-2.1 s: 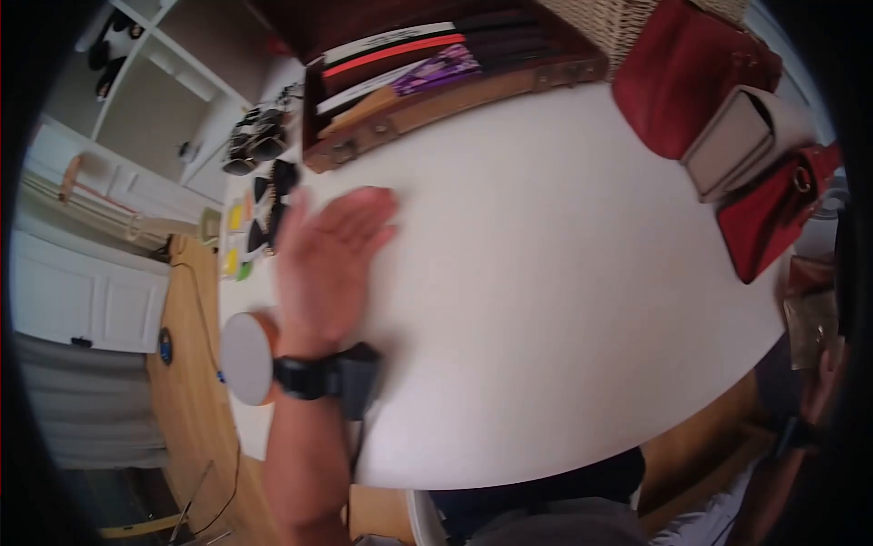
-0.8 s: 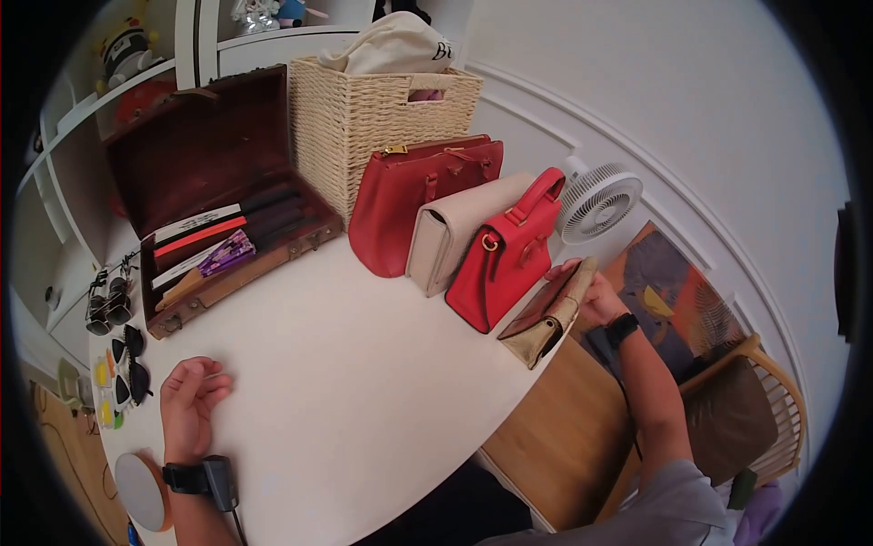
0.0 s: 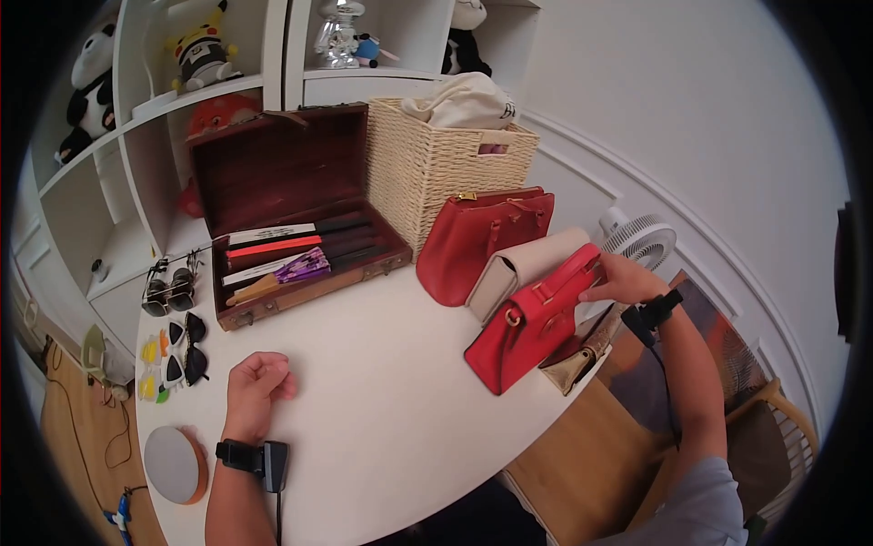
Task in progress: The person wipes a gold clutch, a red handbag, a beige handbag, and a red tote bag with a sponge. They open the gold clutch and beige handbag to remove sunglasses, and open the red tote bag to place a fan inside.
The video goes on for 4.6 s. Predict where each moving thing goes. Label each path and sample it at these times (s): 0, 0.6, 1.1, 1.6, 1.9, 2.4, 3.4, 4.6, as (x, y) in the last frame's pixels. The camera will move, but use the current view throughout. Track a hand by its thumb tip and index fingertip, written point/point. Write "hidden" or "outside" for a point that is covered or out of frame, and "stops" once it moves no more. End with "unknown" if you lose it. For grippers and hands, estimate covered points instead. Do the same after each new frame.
red top-handle handbag: (535, 321) (362, 378) (329, 353) (325, 353) (323, 350) (321, 350) (326, 348) (338, 361)
left hand: (280, 362)/(284, 362) (320, 403)/(290, 333) (289, 374)/(252, 319) (296, 372)/(247, 317) (297, 379)/(271, 356) (314, 382)/(308, 351) (285, 377)/(275, 341) (315, 391)/(284, 358)
right hand: (582, 298)/(575, 261) (397, 350)/(417, 326) (363, 344)/(365, 300) (370, 344)/(372, 302) (371, 343)/(372, 303) (370, 348)/(374, 304) (375, 346)/(370, 308) (382, 344)/(382, 296)

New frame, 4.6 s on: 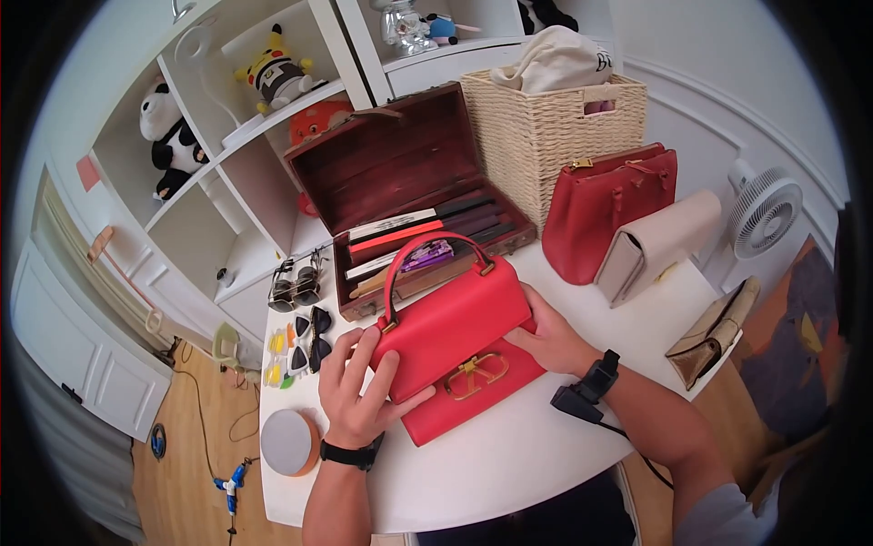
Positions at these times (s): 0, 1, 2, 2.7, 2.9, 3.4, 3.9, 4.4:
red top-handle handbag: (457, 348) (459, 348) (451, 352) (442, 361) (442, 362) (451, 339) (458, 332) (460, 335)
left hand: (424, 382)/(391, 353) (407, 371)/(412, 345) (404, 374)/(391, 356) (373, 373)/(358, 357) (371, 361)/(331, 353) (415, 369)/(399, 333) (408, 383)/(415, 377) (300, 354)/(282, 344)
right hand: (497, 334)/(499, 282) (495, 346)/(505, 283) (482, 355)/(502, 295) (487, 344)/(497, 284) (492, 326)/(488, 299) (497, 311)/(494, 276) (493, 323)/(496, 243) (505, 350)/(504, 250)

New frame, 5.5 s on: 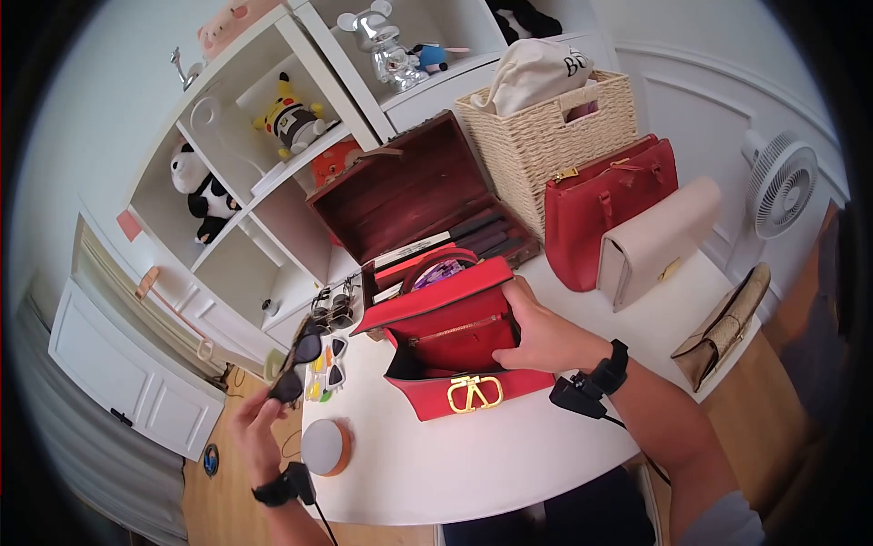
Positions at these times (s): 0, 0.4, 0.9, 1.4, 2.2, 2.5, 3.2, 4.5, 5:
red top-handle handbag: (454, 344) (454, 345) (459, 345) (453, 341) (445, 350) (445, 352) (445, 358) (444, 357) (435, 367)
black sunglasses: (296, 366) (409, 361) hidden hidden hidden hidden hidden hidden hidden
left hand: (277, 403)/(273, 390) (352, 388)/(348, 370) (427, 357)/(430, 348) (381, 351)/(370, 322) (400, 359)/(377, 331) (402, 361)/(377, 333) (420, 370)/(390, 338) (450, 398)/(374, 334) (411, 379)/(381, 350)
right hand: (497, 354)/(488, 270) (506, 350)/(489, 272) (502, 346)/(486, 275) (509, 300)/(488, 285) (512, 295)/(493, 298) (508, 302)/(495, 299) (482, 338)/(489, 299) (486, 332)/(490, 304) (479, 347)/(478, 306)

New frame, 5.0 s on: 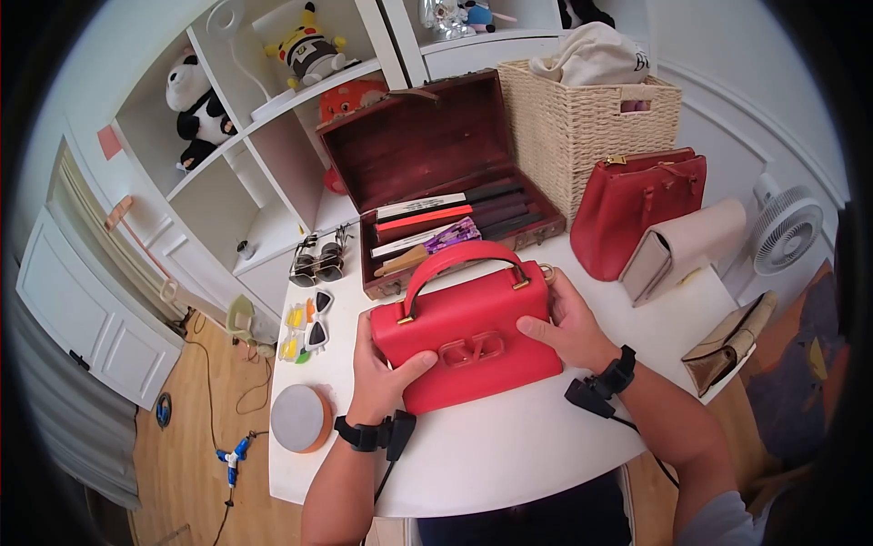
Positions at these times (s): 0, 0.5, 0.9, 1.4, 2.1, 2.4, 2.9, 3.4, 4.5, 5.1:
red top-handle handbag: (467, 339) (478, 356) (584, 364) (688, 297) (704, 279) (711, 277) (709, 289) stops
beige handbag: (681, 250) (681, 250) (681, 250) (681, 250) (681, 250) (681, 250) (681, 250) (681, 250) (675, 249) (488, 311)
left hand: (434, 350)/(395, 311) (429, 395)/(409, 348) (562, 409)/(541, 366) (699, 323)/(681, 285) (712, 293)/(700, 265) (711, 296)/(697, 253) (678, 277)/(667, 219) (694, 278)/(693, 234) (666, 277)/(658, 211) (422, 347)/(400, 286)
right hand: (519, 321)/(519, 275) (728, 331)/(734, 279) (735, 384)/(740, 346) (737, 374)/(741, 342) (735, 365)/(744, 337) (735, 366)/(744, 337) (734, 371)/(744, 333) (733, 372)/(743, 332) (735, 371)/(743, 335) (639, 368)/(677, 256)

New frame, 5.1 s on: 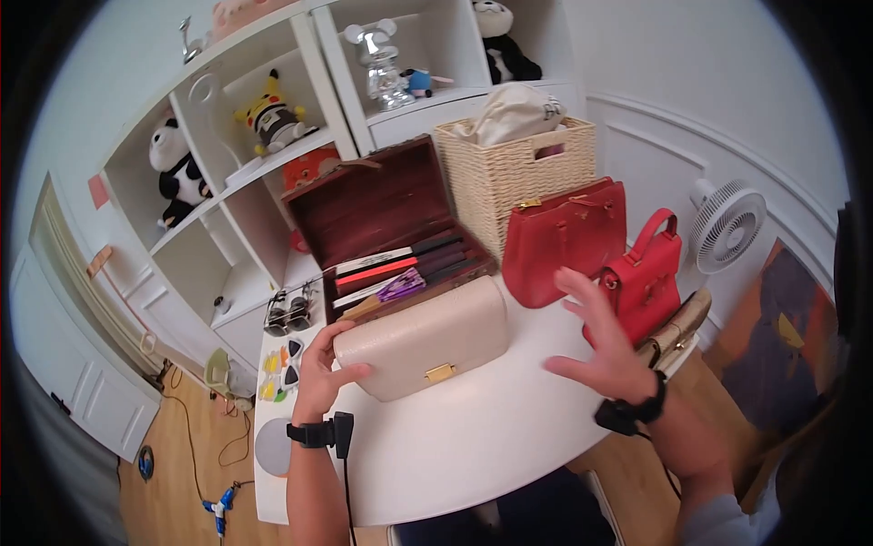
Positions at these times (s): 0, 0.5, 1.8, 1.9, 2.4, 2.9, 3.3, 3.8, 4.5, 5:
beige handbag: (424, 340) (398, 331) (390, 326) (389, 328) (388, 335) (400, 347) (405, 372) (407, 359) (412, 365) (410, 374)
left hand: (373, 370)/(353, 325) (358, 354)/(330, 354) (418, 358)/(391, 366) (417, 361)/(388, 367) (300, 346)/(294, 336) (316, 346)/(323, 318) (330, 360)/(344, 345) (334, 358)/(347, 344) (345, 359)/(349, 341) (350, 360)/(355, 343)
right hand: (545, 367)/(565, 274) (436, 325)/(446, 291) (444, 345)/(451, 280) (442, 341)/(453, 281) (449, 327)/(457, 294) (447, 327)/(447, 279) (448, 355)/(448, 304) (457, 320)/(459, 302) (456, 336)/(442, 271) (457, 366)/(439, 346)

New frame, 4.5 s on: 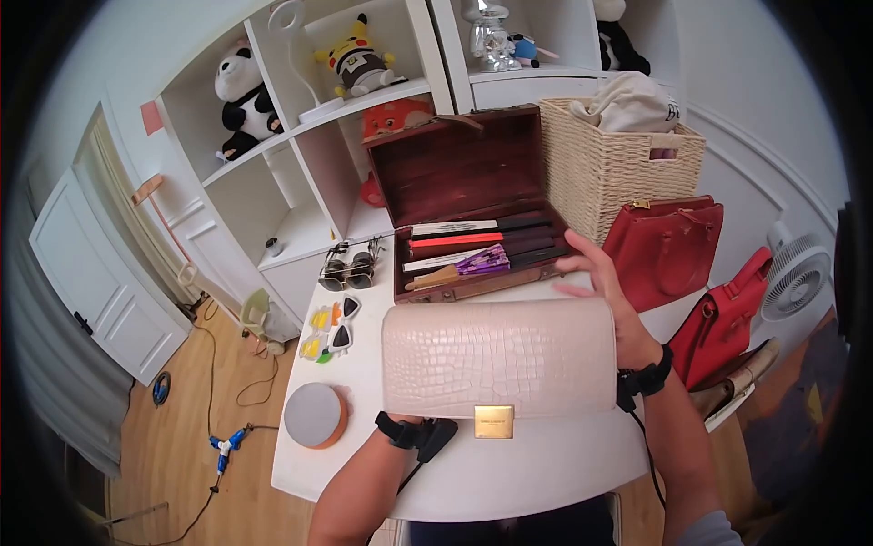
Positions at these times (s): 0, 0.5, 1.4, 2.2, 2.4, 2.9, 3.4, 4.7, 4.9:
beige handbag: (498, 359) (493, 369) (501, 319) (512, 307) (518, 304) (518, 308) (521, 305) (499, 329) (496, 328)
white-framed sunglasses: (345, 322) (345, 322) (345, 322) (345, 322) (360, 317) (207, 281) (503, 348) hidden hidden
left hand: (417, 336)/(422, 315) (421, 337)/(429, 318) (403, 318)/(423, 315) (347, 348)/(331, 339) (347, 345)/(336, 335) (245, 326)/(239, 321) (452, 349)/(465, 338) (444, 326)/(410, 284) (434, 328)/(408, 282)
right hand: (563, 339)/(563, 260) (557, 373)/(545, 348) (570, 328)/(580, 241) (574, 328)/(593, 226) (578, 327)/(593, 224) (583, 326)/(589, 230) (586, 326)/(593, 232) (550, 329)/(564, 260) (550, 317)/(564, 260)

